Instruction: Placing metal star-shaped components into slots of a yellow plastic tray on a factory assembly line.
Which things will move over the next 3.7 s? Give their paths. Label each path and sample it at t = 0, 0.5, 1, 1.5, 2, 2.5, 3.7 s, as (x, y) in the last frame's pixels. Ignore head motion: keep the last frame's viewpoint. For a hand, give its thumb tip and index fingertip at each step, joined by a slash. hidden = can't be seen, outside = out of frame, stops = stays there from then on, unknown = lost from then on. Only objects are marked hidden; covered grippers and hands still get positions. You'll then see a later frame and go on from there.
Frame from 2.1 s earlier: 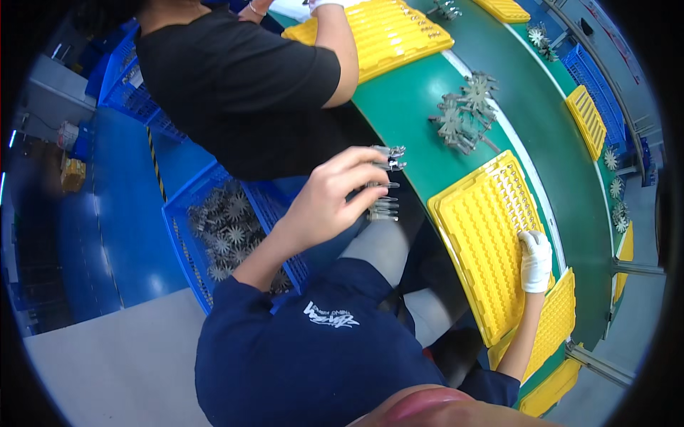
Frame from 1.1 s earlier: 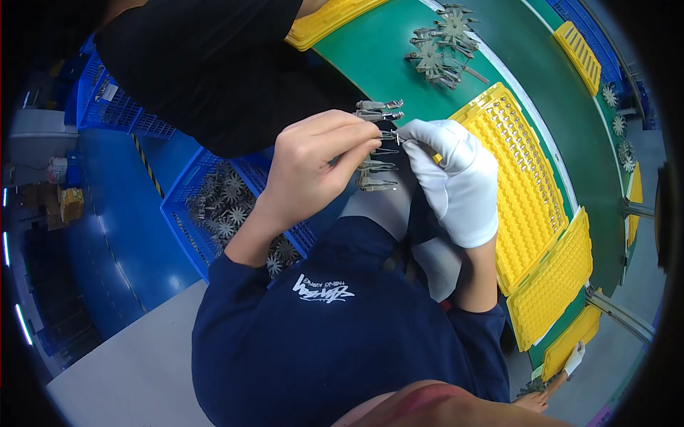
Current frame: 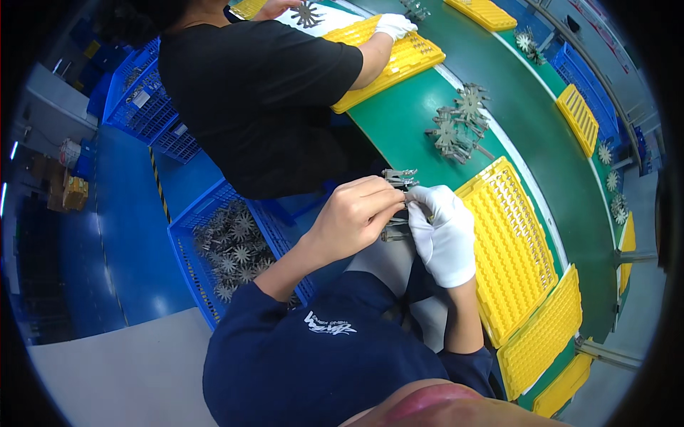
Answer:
star-shaped metal clip fixture: (397, 203) (363, 203) (368, 196) (382, 200) (402, 217) (411, 221) (404, 193)
small shiny metal part: hidden hidden hidden hidden (444, 224) (429, 216) hidden
left hand: (397, 208)/(401, 201) (351, 207)/(350, 185) (354, 197)/(358, 187) (374, 198)/(374, 192) (395, 211)/(398, 202) (405, 220)/(410, 212) (394, 203)/(398, 195)
right hand: (410, 206)/(411, 196) (505, 240)/(506, 230) (515, 237)/(514, 229) (526, 239)/(527, 233) (447, 232)/(449, 223) (433, 223)/(435, 213) (517, 257)/(520, 248)

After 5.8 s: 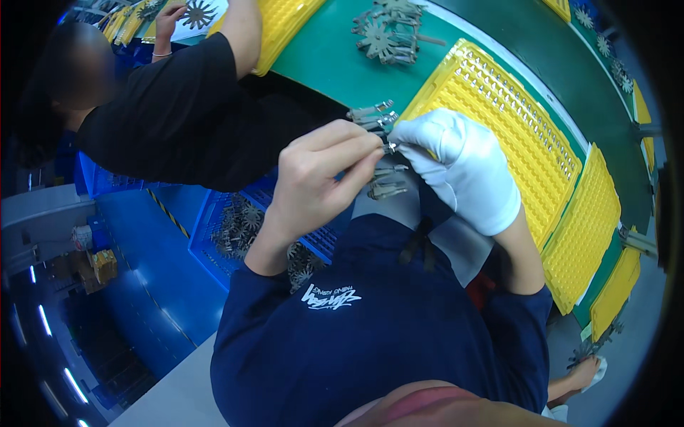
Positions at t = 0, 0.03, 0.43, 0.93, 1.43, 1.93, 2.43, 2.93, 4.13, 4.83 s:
star-shaped metal clip fixture: (381, 152) (381, 153) (380, 156) (374, 138) (321, 117) (366, 128) (393, 142) (399, 146) (344, 147) (371, 135)
left hand: (373, 156)/(375, 147) (374, 157)/(376, 147) (375, 160)/(379, 151) (370, 142)/(371, 132) (322, 129)/(312, 116) (346, 123)/(352, 111) (375, 133)/(380, 121) (387, 139)/(392, 129) (327, 143)/(327, 133) (359, 129)/(359, 122)
right hand: (407, 150)/(403, 135) (405, 151)/(400, 136) (405, 156)/(399, 139) (395, 141)/(382, 122) (506, 115)/(503, 106) (509, 113)/(503, 104) (409, 135)/(408, 124) (420, 139)/(418, 127) (497, 109)/(492, 101) (457, 117)/(455, 110)

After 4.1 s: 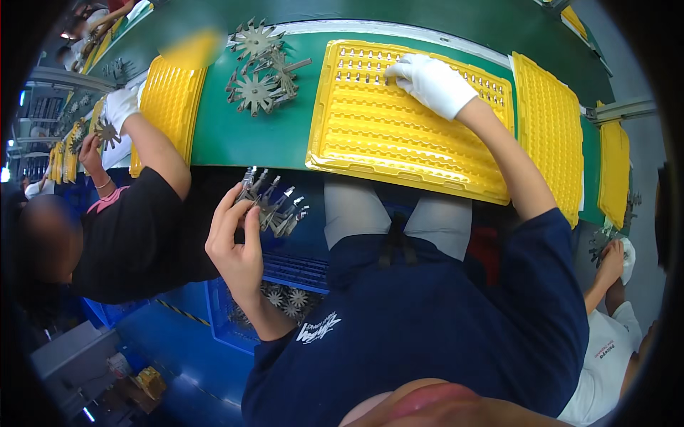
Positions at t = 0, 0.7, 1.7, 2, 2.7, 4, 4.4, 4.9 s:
star-shaped metal clip fixture: (270, 206) (278, 189) (280, 194) (267, 192) (291, 195) (264, 197) (270, 194) (291, 192)
small shiny metal part: hidden hidden hidden hidden hidden hidden (340, 106) (303, 179)
left hand: (255, 210)/(250, 202) (267, 189)/(263, 184) (262, 200)/(249, 186) (271, 211)/(256, 201) (284, 198)/(280, 189) (278, 216)/(262, 205) (259, 199)/(257, 189) (288, 196)/(282, 187)
right hand: (398, 82)/(390, 78) (351, 122)/(348, 115) (377, 86)/(368, 79) (385, 80)/(376, 77) (313, 184)/(304, 171) (373, 77)/(363, 74) (344, 110)/(340, 102) (311, 176)/(305, 167)

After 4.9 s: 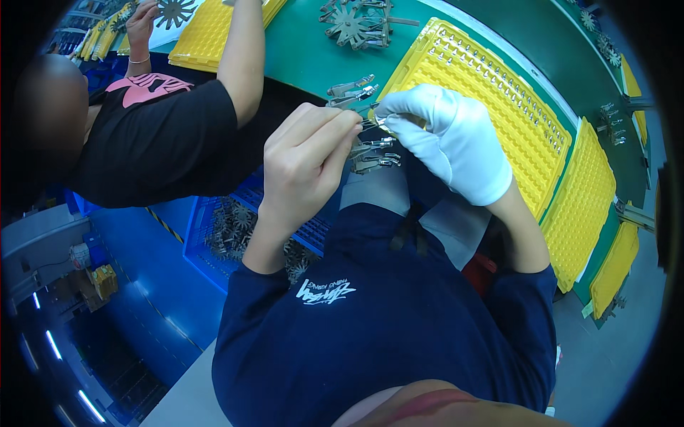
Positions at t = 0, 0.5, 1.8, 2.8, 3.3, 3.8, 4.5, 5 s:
star-shaped metal clip fixture: (363, 128) (366, 126) outside outside outside outside hidden hidden
left hand: (353, 132)/(354, 119) (361, 132)/(363, 120) outside (465, 123)/(469, 110) (274, 233)/(278, 233) outside outside outside

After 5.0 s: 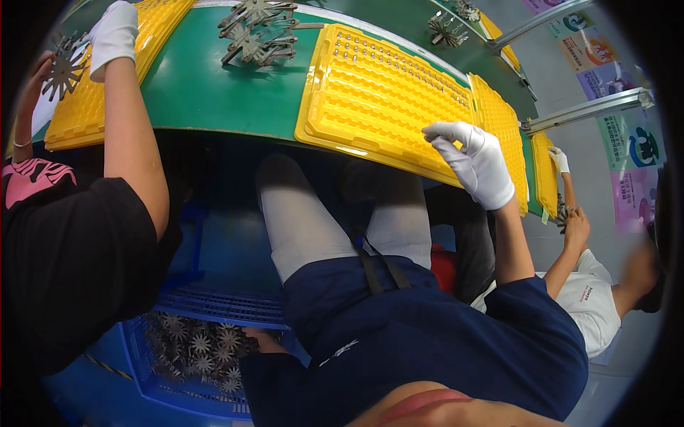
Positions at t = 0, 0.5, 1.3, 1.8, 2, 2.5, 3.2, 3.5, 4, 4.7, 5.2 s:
star-shaped metal clip fixture: hidden hidden (195, 303) (287, 118) (332, 109) (351, 101) (330, 112) (317, 102) (312, 98) (342, 105) (342, 106)
small shiny metal part: hidden hidden hidden (361, 72) (362, 80) (370, 85) (332, 98) hidden hidden hidden hidden
left hand: (148, 23)/(144, 23) (231, 267)/(231, 268) (193, 305)/(189, 305) (252, 136)/(252, 115) (312, 111)/(315, 89) (348, 102)/(349, 88) (315, 110)/(318, 97) (319, 119)/(301, 93) (306, 114)/(301, 97) (335, 108)/(334, 95) (334, 111)/(337, 98)
right hand: (433, 135)/(427, 125) (427, 122)/(421, 115) (362, 73)/(354, 70) (371, 68)/(361, 66) (376, 79)/(371, 73) (382, 91)/(379, 79) (378, 70)/(370, 56) (358, 69)/(347, 62) (350, 65)/(343, 60) (369, 97)/(366, 88) (360, 107)/(356, 88)

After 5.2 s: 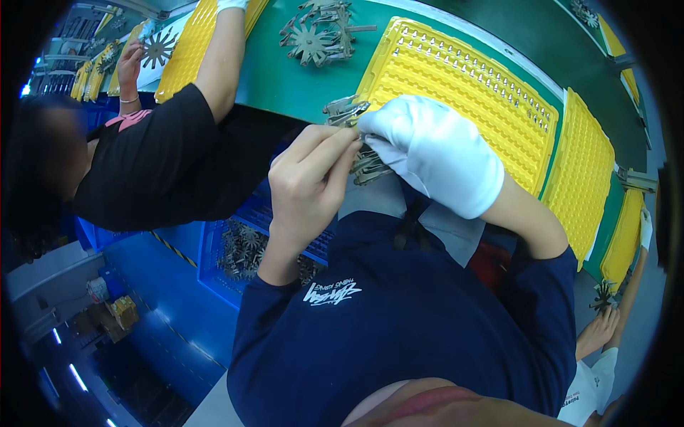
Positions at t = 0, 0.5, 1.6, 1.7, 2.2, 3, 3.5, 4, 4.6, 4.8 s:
star-shaped metal clip fixture: (358, 141) (310, 139) (296, 134) (301, 136) (302, 135) (276, 134) (285, 135) (290, 144) (290, 138) (276, 140)
small shiny metal part: hidden hidden hidden hidden hidden (365, 64) (304, 118) (288, 130) hidden hidden
left hand: (350, 144)/(352, 133) (290, 155)/(275, 147) (306, 154)/(285, 137) (307, 155)/(287, 138) (309, 149)/(290, 138) (285, 148)/(270, 137) (283, 140)/(278, 134) (289, 146)/(287, 135) (280, 140)/(277, 131) (268, 142)/(264, 135)
right hand: (376, 142)/(369, 128) (404, 53)/(395, 47) (410, 49)/(396, 44) (408, 50)/(394, 45) (404, 58)/(395, 52) (369, 70)/(365, 62) (315, 121)/(306, 112) (304, 134)/(289, 124) (413, 36)/(409, 25) (421, 38)/(412, 33)

